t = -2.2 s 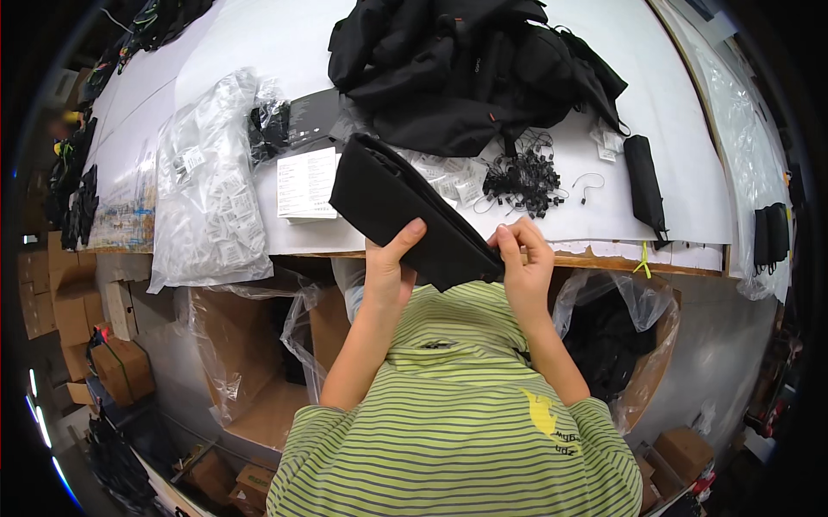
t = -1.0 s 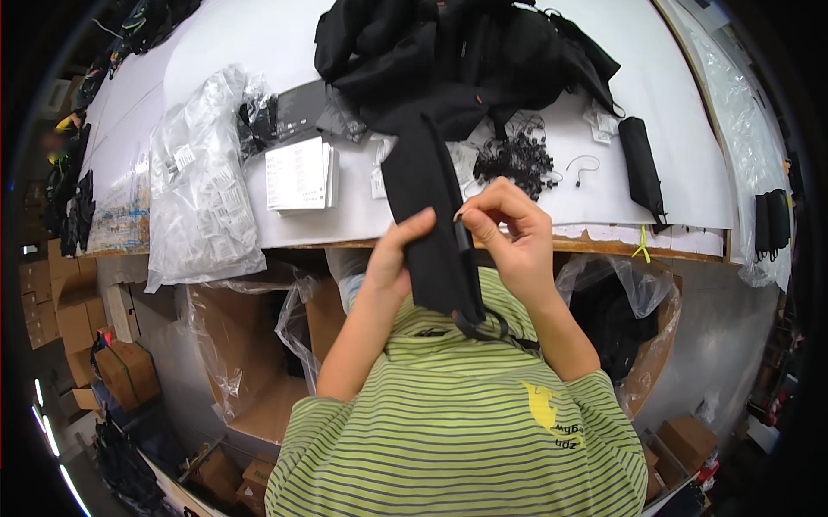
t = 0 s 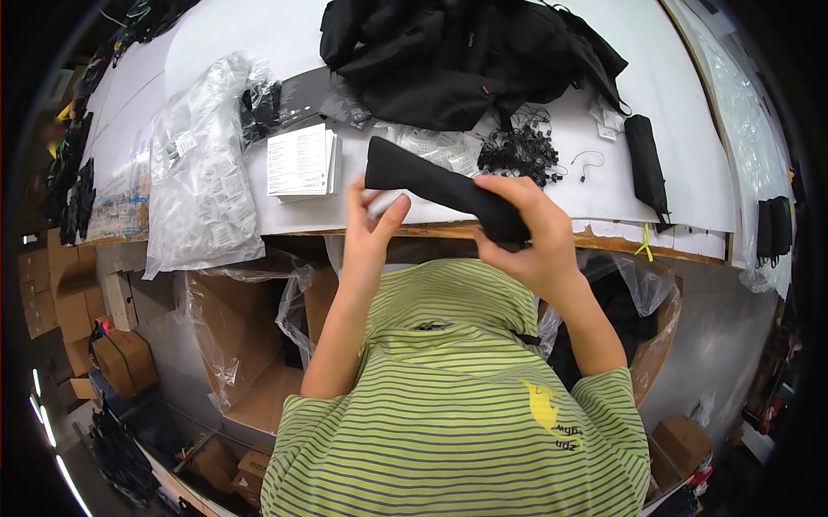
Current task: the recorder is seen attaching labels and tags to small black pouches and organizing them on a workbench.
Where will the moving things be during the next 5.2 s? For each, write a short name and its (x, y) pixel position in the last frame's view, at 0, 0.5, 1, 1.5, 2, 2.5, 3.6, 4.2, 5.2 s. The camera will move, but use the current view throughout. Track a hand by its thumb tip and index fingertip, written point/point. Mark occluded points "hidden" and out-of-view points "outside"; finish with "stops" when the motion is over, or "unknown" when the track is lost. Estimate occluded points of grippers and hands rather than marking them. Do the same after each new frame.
black zip pouch: (446, 189) (450, 215) (604, 156) (660, 159) stops
black zip pouch: (428, 102) (428, 102) (428, 102) (428, 102) (428, 102) (428, 102) (428, 102) (428, 102) (420, 117)
card hang tag: (296, 160) (296, 160) (296, 160) (296, 160) (287, 155) (297, 138) (417, 207) (440, 252) (493, 189)
black tag string: (587, 163) (587, 163) (587, 163) (587, 163) (585, 162) (588, 172) (444, 189) (460, 217) (507, 193)
left hand: (399, 195)/(381, 166) (401, 217)/(398, 187) (278, 176)/(258, 159) (274, 170)/(250, 164) (265, 164)/(249, 162) (285, 160)/(277, 149) (426, 205)/(419, 197) (439, 216)/(444, 218) (452, 167)/(456, 151)
right hand: (482, 236)/(479, 185) (529, 233)/(511, 199) (654, 183)/(648, 166) (657, 188)/(663, 177) (580, 161)/(581, 153) (589, 162)/(589, 164) (447, 200)/(455, 193) (460, 230)/(464, 220) (502, 196)/(499, 197)

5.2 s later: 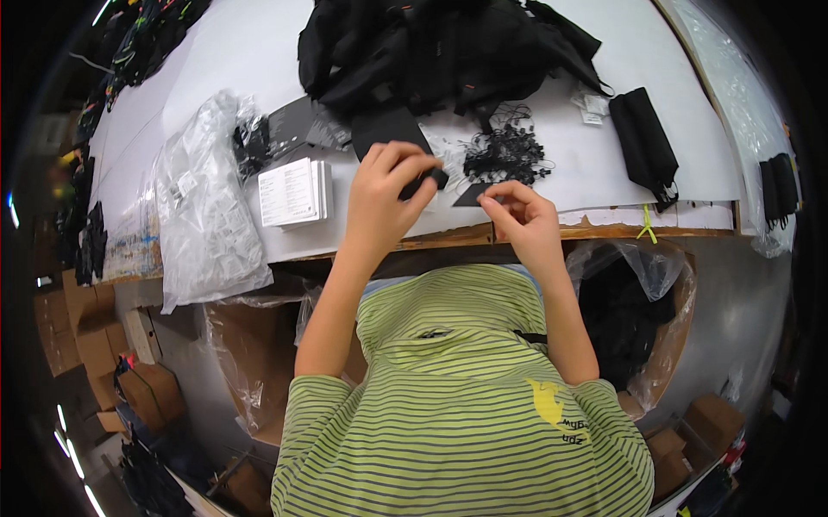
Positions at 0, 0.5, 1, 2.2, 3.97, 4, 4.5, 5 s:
black zip pouch: (391, 137) (359, 182) (364, 184) (364, 184) (413, 249) (415, 252) (417, 261) (407, 255)
card hang tag: (472, 195) (445, 218) (415, 245) (437, 237) hidden hidden hidden (503, 229)
black tag string: (484, 198) (391, 240) (425, 218) (429, 254) hidden hidden hidden (450, 211)
left hand: (430, 180)/(431, 164) (373, 241)/(368, 231) (339, 242)/(345, 238) (422, 254)/(416, 251) (396, 273)/(412, 249) (400, 281)/(420, 253) (410, 279)/(422, 262) (392, 256)/(401, 236)
right hand: (483, 200)/(481, 202) (398, 242)/(396, 234) (448, 210)/(455, 204) (432, 250)/(438, 252) (436, 231)/(439, 223) (431, 231)/(434, 222) (461, 268)/(436, 225) (492, 255)/(477, 202)

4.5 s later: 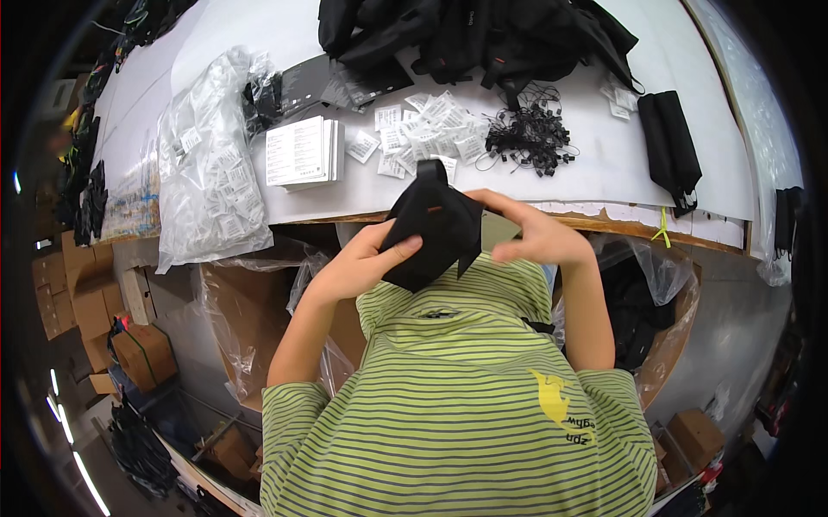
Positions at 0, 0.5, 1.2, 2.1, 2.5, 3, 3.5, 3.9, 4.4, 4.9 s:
black zip pouch: (432, 233) (421, 226) (448, 311) (457, 257) (453, 265) (447, 258) (442, 198) (389, 170) (421, 182) (463, 210)
card hang tag: hidden (522, 210) (535, 158) (457, 226) hidden hidden hidden hidden hidden hidden
black tag string: hidden (471, 185) (529, 246) hidden hidden hidden hidden hidden hidden hidden
left hand: (422, 251)/(435, 235) (405, 225)/(416, 205) (447, 328)/(448, 319) (434, 275)/(437, 262) (435, 284)/(441, 268) (438, 168)/(421, 165) (402, 188)/(370, 152) (405, 183)/(395, 159) (419, 184)/(425, 165) (466, 206)/(466, 187)
right hand: (479, 246)/(455, 197) (511, 236)/(501, 179) (541, 136)/(528, 155) (459, 243)/(496, 247) (468, 281)/(482, 270) (479, 289)/(488, 273) (481, 241)/(485, 226) (439, 214)/(449, 197) (494, 187)/(475, 203) (507, 144)/(514, 140)

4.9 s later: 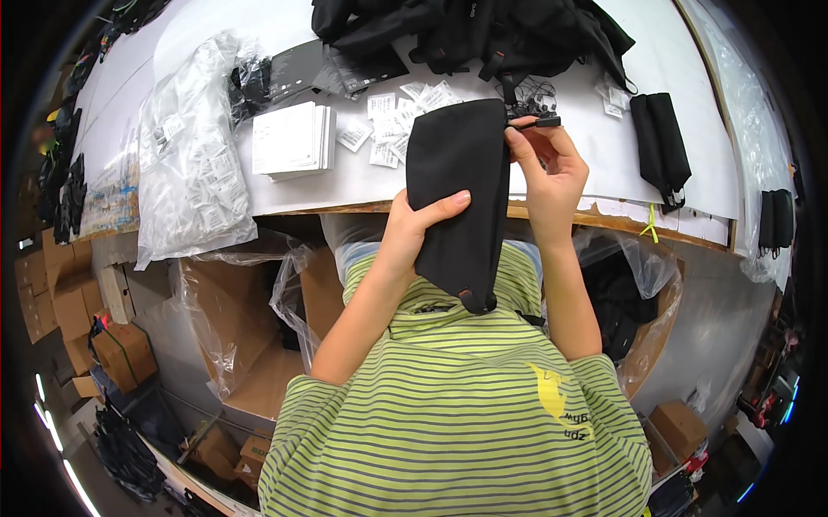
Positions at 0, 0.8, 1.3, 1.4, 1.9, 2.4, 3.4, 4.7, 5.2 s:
black zip pouch: (459, 200) (413, 159) (449, 209) (447, 211) (533, 205) (687, 137) (689, 144) stops
left hand: (463, 196)/(460, 178) (390, 153)/(402, 145) (394, 208)/(367, 146) (399, 223)/(397, 175) (348, 197)/(355, 177) (266, 153)/(225, 140) (292, 184)/(277, 150) (150, 322)/(179, 329) (279, 145)/(248, 131)
right hand: (505, 135)/(512, 131) (466, 220)/(465, 173) (503, 217)/(493, 174) (512, 217)/(496, 180) (580, 225)/(566, 191) (688, 160)/(701, 144) (557, 154)/(565, 147) (580, 157)/(586, 156) (572, 166)/(577, 157)

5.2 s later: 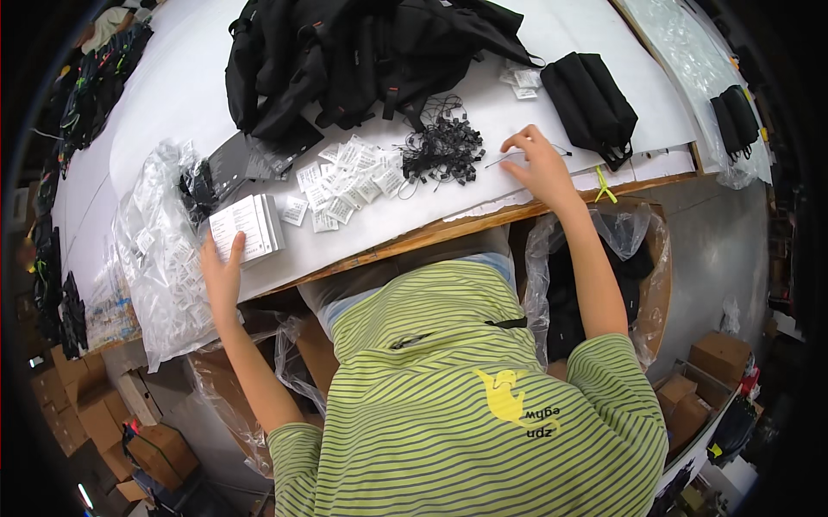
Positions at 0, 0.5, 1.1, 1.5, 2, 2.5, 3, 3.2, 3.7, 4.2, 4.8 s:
black zip pouch: hidden hidden (424, 69) (424, 69) (424, 69) (424, 69) (424, 69) (424, 69) (422, 75) (430, 148) (431, 162)
card hang tag: (238, 229) (230, 231) (373, 227) (384, 237) (393, 244) (405, 276) (414, 254) (427, 225) (442, 193) hidden hidden
black tag string: (502, 159) (530, 67) (394, 205) (394, 205) (408, 216) (409, 242) (412, 231) (430, 202) (456, 214) hidden hidden
left hand: (240, 235)/(212, 227) (223, 233)/(199, 228) (380, 226)/(364, 217) (386, 231)/(379, 220) (398, 240)/(392, 229) (402, 247)/(404, 243) (404, 220)/(403, 219) (401, 162)/(402, 162) (403, 127)/(397, 126) (402, 198)/(412, 206) (405, 217)/(403, 210)
right hand: (507, 165)/(510, 153) (533, 71)/(537, 70) (401, 209)/(405, 204) (400, 211)/(406, 205) (410, 220)/(413, 210) (411, 250)/(415, 239) (418, 239)/(422, 236) (434, 213)/(439, 215) (453, 194)/(456, 195) (428, 208)/(430, 204) (421, 228)/(422, 221)

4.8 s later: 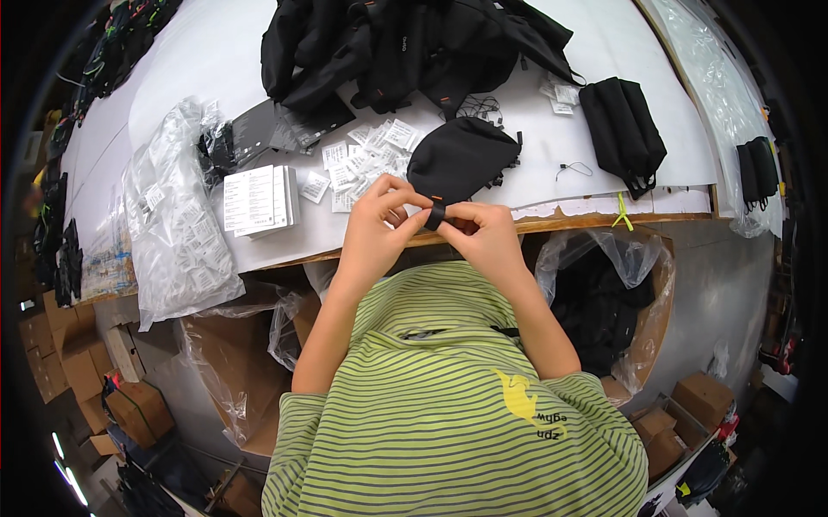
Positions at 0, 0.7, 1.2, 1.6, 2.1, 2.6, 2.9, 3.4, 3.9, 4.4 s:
black zip pouch: (461, 160) (465, 160) (465, 160) (465, 160) (465, 160) (465, 160) (465, 160) (465, 174) (494, 194) (469, 231)
card hang tag: hidden (448, 238) (457, 239) (453, 252) hidden hidden hidden (500, 268) (483, 287) hidden
black tag string: hidden (443, 217) (453, 220) (453, 221) (451, 223) (455, 223) (458, 223) (488, 266) hidden hidden
left hand: (427, 211)/(426, 203) (412, 212)/(415, 209) (439, 229)/(439, 235) (438, 232)/(439, 236) (445, 232)/(445, 235) (447, 234)/(436, 226) (452, 229)/(445, 227) (481, 290)/(473, 285) (471, 262)/(474, 243) (439, 242)/(446, 237)
right hand: (441, 224)/(443, 218) (459, 222)/(464, 213) (467, 207)/(460, 202) (450, 221)/(450, 209) (460, 219)/(457, 210) (454, 228)/(455, 225) (471, 207)/(465, 205) (492, 198)/(485, 202) (514, 186)/(507, 184) (487, 223)/(495, 220)

